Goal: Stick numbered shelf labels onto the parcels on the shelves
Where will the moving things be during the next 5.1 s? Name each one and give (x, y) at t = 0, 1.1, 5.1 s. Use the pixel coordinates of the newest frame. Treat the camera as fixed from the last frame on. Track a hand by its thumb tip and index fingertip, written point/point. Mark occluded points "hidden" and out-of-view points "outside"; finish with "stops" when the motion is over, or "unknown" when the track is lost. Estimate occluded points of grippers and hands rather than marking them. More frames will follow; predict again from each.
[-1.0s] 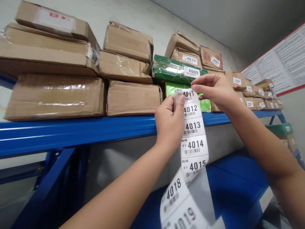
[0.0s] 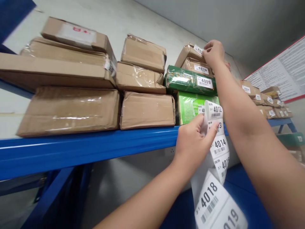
strip of numbered labels on backing paper: (217, 162) (222, 171) outside
white label 4011: (199, 50) (194, 43) (199, 43)
white label 4012: (215, 111) (200, 109) (198, 221)
white label 4013: (217, 127) (209, 123) outside
white label 4015: (223, 164) (226, 163) outside
white label 4019: (230, 220) outside hidden
left hand: (216, 124)/(212, 128) (210, 121)/(210, 122) outside
right hand: (203, 49)/(206, 49) (184, 44)/(202, 47) (188, 45)/(205, 42)

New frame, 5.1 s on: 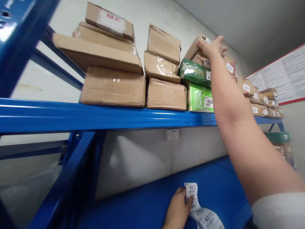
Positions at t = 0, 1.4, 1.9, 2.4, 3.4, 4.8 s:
strip of numbered labels on backing paper: (200, 213) (173, 198) (158, 186) (167, 169) (177, 149) (167, 125)
white label 4011: (208, 41) (211, 49) stops
white label 4012: (192, 189) (167, 101) stops
white label 4013: (193, 202) (167, 128) (164, 119) (165, 69) hidden (163, 71)
white label 4014: hidden (172, 146) (163, 139) (172, 107) (163, 64) (164, 53)
white label 4015: (208, 218) (175, 165) (161, 158) (175, 124) (169, 85) (163, 23)
white label 4016: hidden (180, 190) (158, 184) (177, 140) (174, 97) (179, 91)
white label 4017: hidden hidden hidden (178, 162) (177, 113) (184, 110)
white label 4019: hidden hidden hidden hidden (186, 161) (180, 141)
white label 4001: hidden outside hidden hidden (188, 192) hidden
left hand: (189, 197)/(192, 197) (169, 132)/(165, 143) (164, 116)/(160, 115) (174, 111)/(165, 121) (173, 106)/(167, 108) (168, 118)/(153, 124)
right hand: (199, 42)/(214, 40) (172, 98)/(169, 97) (164, 116)/(165, 114) (165, 64)/(166, 65) (167, 54)/(170, 58) (151, 11)/(160, 18)

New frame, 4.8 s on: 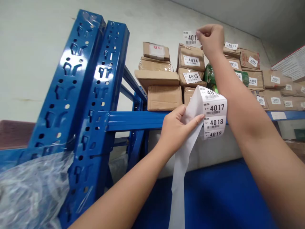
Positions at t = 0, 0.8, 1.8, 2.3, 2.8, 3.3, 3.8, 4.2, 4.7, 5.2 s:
strip of numbered labels on backing paper: (203, 121) (198, 126) (214, 157) (192, 155) (167, 152) (170, 169) (167, 160) (169, 157) (163, 122) (162, 140)
white label 4015: (192, 38) hidden hidden hidden hidden (190, 49) stops
white label 4016: (211, 94) (201, 94) (213, 126) (189, 126) (154, 113) (163, 121) (168, 104) stops
white label 4017: (215, 108) (206, 109) (209, 137) (194, 139) (169, 128) (170, 137) (170, 126) (171, 117) (161, 78) (165, 76)
white label 4018: (215, 123) (207, 126) (218, 152) (198, 155) (174, 147) (171, 160) (173, 142) (172, 133) (164, 92) (167, 105)
white label 4019: (214, 134) (208, 143) (225, 166) (203, 171) (181, 167) (173, 184) (176, 158) (175, 150) (172, 107) (172, 120)
white label 4001: hidden (208, 157) (232, 182) (206, 182) (186, 186) (176, 212) (178, 175) (178, 171) (178, 122) (174, 138)
left hand: (204, 116)/(192, 121) (198, 117)/(191, 118) (204, 133)/(203, 138) (183, 135)/(184, 140) (157, 121)/(160, 127) (168, 120)/(166, 127) (173, 129)/(167, 142) (170, 118)/(168, 122) (168, 101)/(164, 106) (166, 118)/(163, 125)
right hand: (185, 34)/(190, 35) (188, 23)/(192, 41) (205, 53)/(212, 49) unknown

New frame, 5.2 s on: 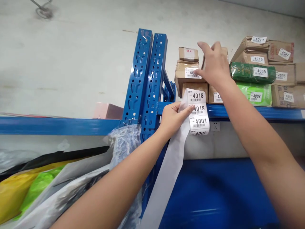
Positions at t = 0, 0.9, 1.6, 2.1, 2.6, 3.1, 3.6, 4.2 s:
strip of numbered labels on backing paper: (191, 122) (190, 118) (186, 109) (183, 104) (182, 101) (184, 105) (181, 106) (184, 101)
white label 4018: (196, 97) (192, 85) (185, 67) stops
white label 4019: (198, 109) (194, 99) (193, 90) (186, 80) (185, 74) (186, 51) (181, 52) (199, 37)
white label 4001: (199, 122) (195, 112) (193, 103) (189, 95) (189, 88) hidden hidden hidden
small flat cardboard box with red-printed sticker: (188, 54) (188, 54) (188, 54) (188, 54) (188, 54) (188, 54) (185, 55) (200, 34)
left hand: (195, 106)/(192, 112) (193, 90)/(191, 92) (190, 91)/(185, 101) (183, 82)/(182, 92) (188, 86)/(180, 95) (188, 99)/(179, 104) (186, 102)/(178, 105) (185, 99)/(178, 104)
right hand: (195, 73)/(193, 57) (189, 87)/(191, 81) (187, 65)/(187, 63) unknown

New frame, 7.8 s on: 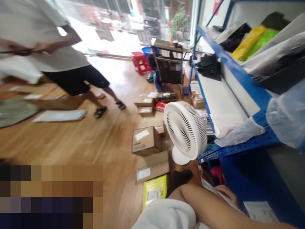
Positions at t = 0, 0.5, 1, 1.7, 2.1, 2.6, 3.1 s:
strip of numbered labels on backing paper: hidden (223, 212) (220, 203) outside outside (164, 226) (198, 221)
white label 4001: hidden hidden (221, 205) (114, 225) outside (200, 213) hidden

